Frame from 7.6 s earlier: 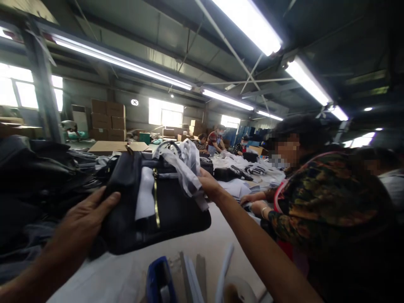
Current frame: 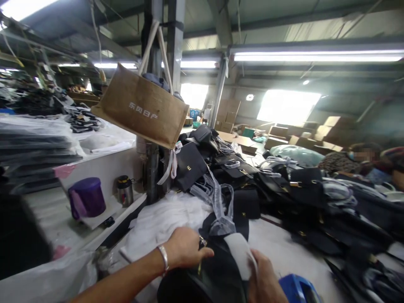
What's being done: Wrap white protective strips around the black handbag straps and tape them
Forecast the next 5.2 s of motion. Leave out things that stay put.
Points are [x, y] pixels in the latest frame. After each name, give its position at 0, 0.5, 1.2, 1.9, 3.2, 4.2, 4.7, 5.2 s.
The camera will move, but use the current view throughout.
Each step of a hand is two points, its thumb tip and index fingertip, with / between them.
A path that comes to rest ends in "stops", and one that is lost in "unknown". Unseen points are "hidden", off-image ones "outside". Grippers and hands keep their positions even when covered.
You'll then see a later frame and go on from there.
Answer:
black handbag with gold zipper: [208, 271] [214, 262] [214, 253] [218, 250] [226, 249] [227, 244] [226, 244] [224, 247]
white protective wrap: [241, 255] [228, 250] [206, 241] [195, 239] [205, 234] stops
left hand: [209, 252]/[195, 253] [203, 237]/[203, 241] [203, 238]/[204, 232] [198, 225]/[208, 240] [211, 232]/[219, 235] [211, 226]/[213, 244] stops

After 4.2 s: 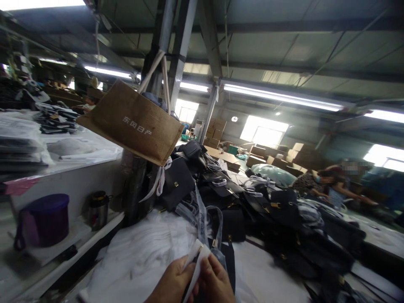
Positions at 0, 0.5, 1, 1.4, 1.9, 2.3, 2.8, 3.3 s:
black handbag with gold zipper: [217, 279] [217, 280] [214, 283] [210, 297] [210, 302] outside outside [212, 300]
white protective wrap: [195, 265] [194, 266] [194, 267] [196, 272] [202, 272] [209, 275] [207, 274] [203, 273]
left hand: [200, 258]/[201, 280] [202, 257]/[203, 277] [201, 257]/[201, 276] [206, 264]/[202, 273] [202, 266]/[202, 277] [197, 292]/[213, 281] [198, 293]/[209, 292] [215, 269]/[212, 286]

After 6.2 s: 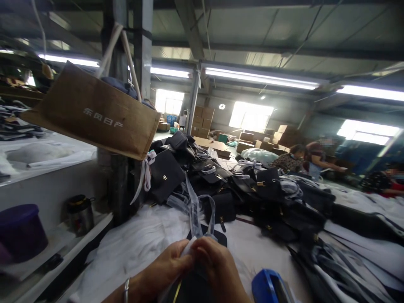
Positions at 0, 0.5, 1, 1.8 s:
black handbag with gold zipper: [197, 279] [198, 268] [197, 265] [189, 293]
white protective wrap: [188, 249] [188, 248] [185, 247] [179, 265]
left hand: [199, 260]/[198, 261] [194, 255]/[198, 250] [192, 250]/[198, 246] [181, 252]/[187, 273]
right hand: [199, 249]/[193, 254] [198, 245]/[199, 235] [204, 238]/[198, 229] [187, 237]/[189, 242]

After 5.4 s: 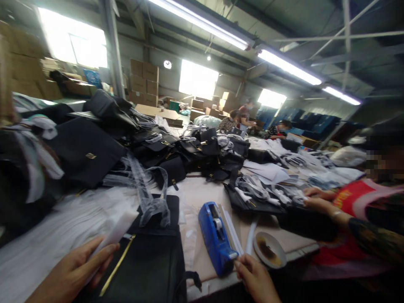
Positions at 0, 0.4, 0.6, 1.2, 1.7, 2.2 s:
black handbag with gold zipper: [148, 261] [138, 261] [133, 262] [127, 261] [130, 257] [134, 244]
white protective wrap: [114, 234] [118, 234] [119, 232] [117, 233] [111, 238] [105, 234]
left hand: [124, 248]/[111, 263] [121, 242]/[116, 253] [119, 247]/[118, 252] [111, 262]/[115, 257] [107, 236]/[114, 250] [97, 233]/[105, 248]

